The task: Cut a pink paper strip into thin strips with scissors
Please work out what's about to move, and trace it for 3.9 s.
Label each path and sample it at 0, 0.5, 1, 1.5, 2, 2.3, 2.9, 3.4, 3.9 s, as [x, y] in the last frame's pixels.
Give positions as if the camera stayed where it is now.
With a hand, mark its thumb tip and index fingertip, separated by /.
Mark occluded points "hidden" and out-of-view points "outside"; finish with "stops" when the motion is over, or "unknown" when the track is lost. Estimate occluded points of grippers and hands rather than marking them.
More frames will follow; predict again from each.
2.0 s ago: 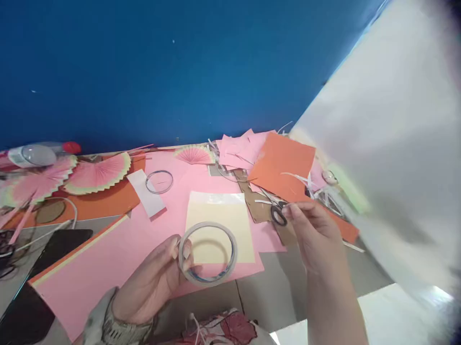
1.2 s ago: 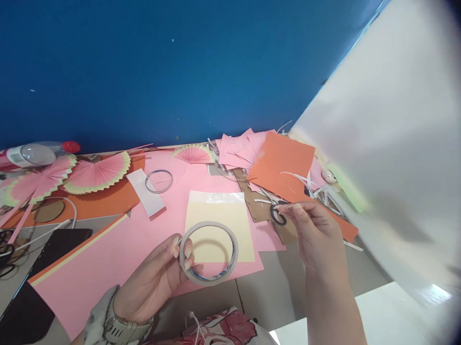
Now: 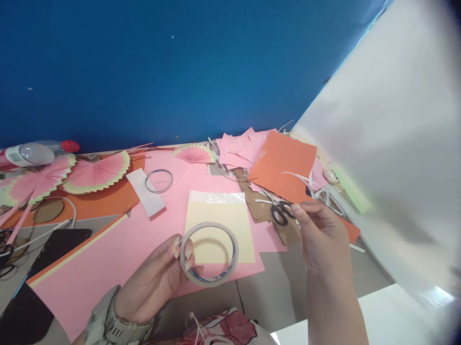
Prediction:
roll of white double-sided tape: [209, 254] [209, 253] [209, 253] [209, 254] [209, 254] [208, 253] [208, 254] [220, 261] [260, 247]
left hand: [180, 243]/[178, 256] [181, 243]/[180, 256] [181, 243]/[179, 256] [181, 244]/[178, 255] [179, 243]/[176, 258] [180, 245]/[177, 256] [180, 246]/[179, 261] [184, 268]/[180, 289] [161, 258]/[162, 272]
right hand: [295, 206]/[297, 210] [304, 203]/[298, 208] [303, 204]/[300, 206] [340, 204]/[323, 229] [302, 203]/[299, 212] [321, 201]/[321, 198] [329, 203]/[331, 204] [243, 250]/[238, 259] [257, 251]/[250, 244]

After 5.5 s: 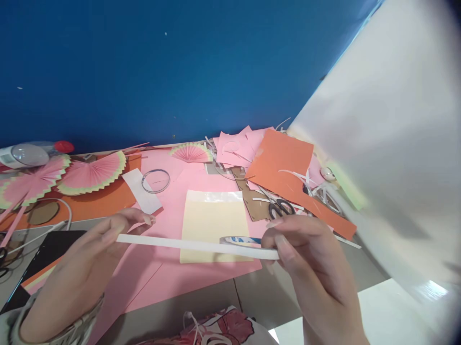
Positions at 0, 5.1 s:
roll of white double-sided tape: [254, 246] [257, 267]
left hand: [117, 219]/[128, 226] [72, 231]/[79, 249]

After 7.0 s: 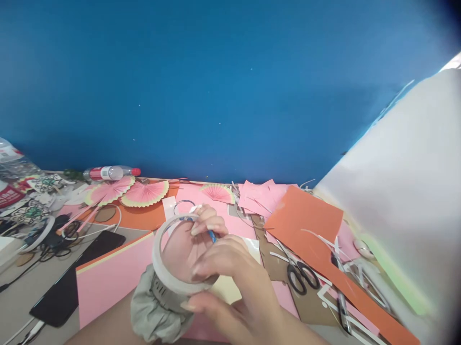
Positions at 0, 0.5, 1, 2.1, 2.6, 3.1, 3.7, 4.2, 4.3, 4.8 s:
roll of white double-sided tape: [184, 254] [176, 265] [163, 264] [215, 249] [273, 255] [267, 260] [263, 261] stops
pale yellow paper square: [229, 286] [229, 286] [229, 286] [229, 286] [229, 286] [229, 286] [232, 269] [241, 309] [240, 310] [239, 306]
left hand: [210, 215]/[195, 222] [199, 207]/[185, 216] [191, 209]/[176, 221] [176, 213]/[187, 219] [220, 254]/[217, 262] [226, 256]/[223, 265] [205, 260]/[213, 252] outside/[228, 303] outside/[227, 303] [202, 336]/[213, 283]

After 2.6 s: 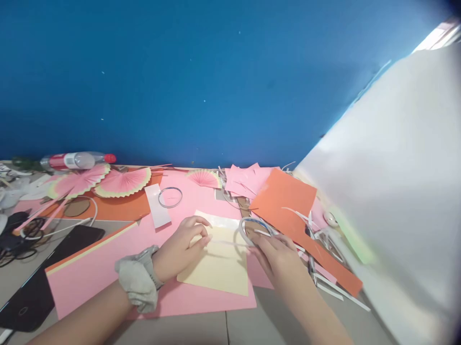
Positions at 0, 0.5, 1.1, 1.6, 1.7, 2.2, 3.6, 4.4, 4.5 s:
roll of white double-sided tape: [256, 233] [252, 237] [248, 239] stops
pale yellow paper square: [218, 255] [218, 255] [216, 252] [229, 284] [229, 285] [227, 279] stops
left hand: [208, 237]/[205, 245] [214, 238]/[211, 246] [193, 245]/[201, 236] [203, 328]/[217, 279] [203, 319]/[216, 280] [194, 311]/[201, 264] [191, 306]/[202, 262] stops
right hand: [254, 244]/[250, 242] [232, 245]/[225, 234] [228, 237]/[226, 247] [217, 244]/[216, 254] [217, 243]/[216, 253] [208, 254]/[209, 264] [203, 257]/[212, 264] [202, 256]/[203, 263] [201, 256]/[201, 261]

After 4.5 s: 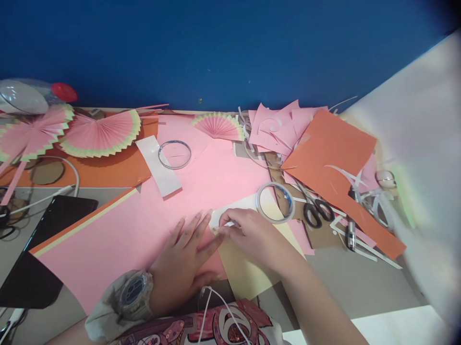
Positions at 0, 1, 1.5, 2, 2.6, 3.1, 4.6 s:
left hand: [218, 275]/[226, 233] [216, 272]/[222, 235] [214, 265]/[215, 234] [214, 265]/[213, 230] [213, 263]/[212, 227] [214, 264]/[213, 230] [219, 271]/[215, 229]
right hand: [224, 227]/[225, 232] [223, 226]/[222, 232] [221, 226]/[220, 230] [220, 227]/[220, 230] [220, 227]/[221, 229] [220, 227]/[221, 229] [230, 222]/[230, 241]

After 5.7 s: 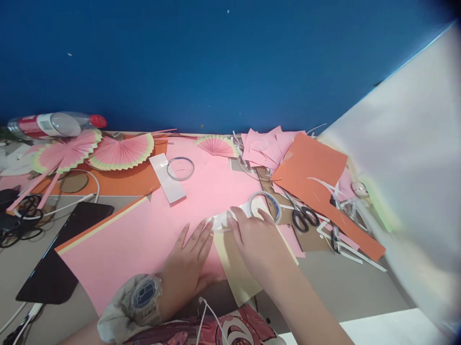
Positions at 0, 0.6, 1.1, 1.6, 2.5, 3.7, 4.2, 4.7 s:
left hand: [219, 270]/[214, 233] [218, 278]/[217, 233] [220, 284]/[221, 237] [218, 280]/[219, 238] [217, 277]/[218, 237] [217, 270]/[218, 232] stops
right hand: [234, 219]/[232, 214] [232, 226]/[228, 227] [228, 227]/[230, 232] [226, 227]/[229, 231] [227, 226]/[230, 231] [228, 225]/[232, 228] [234, 227]/[234, 220] [277, 206]/[274, 207]

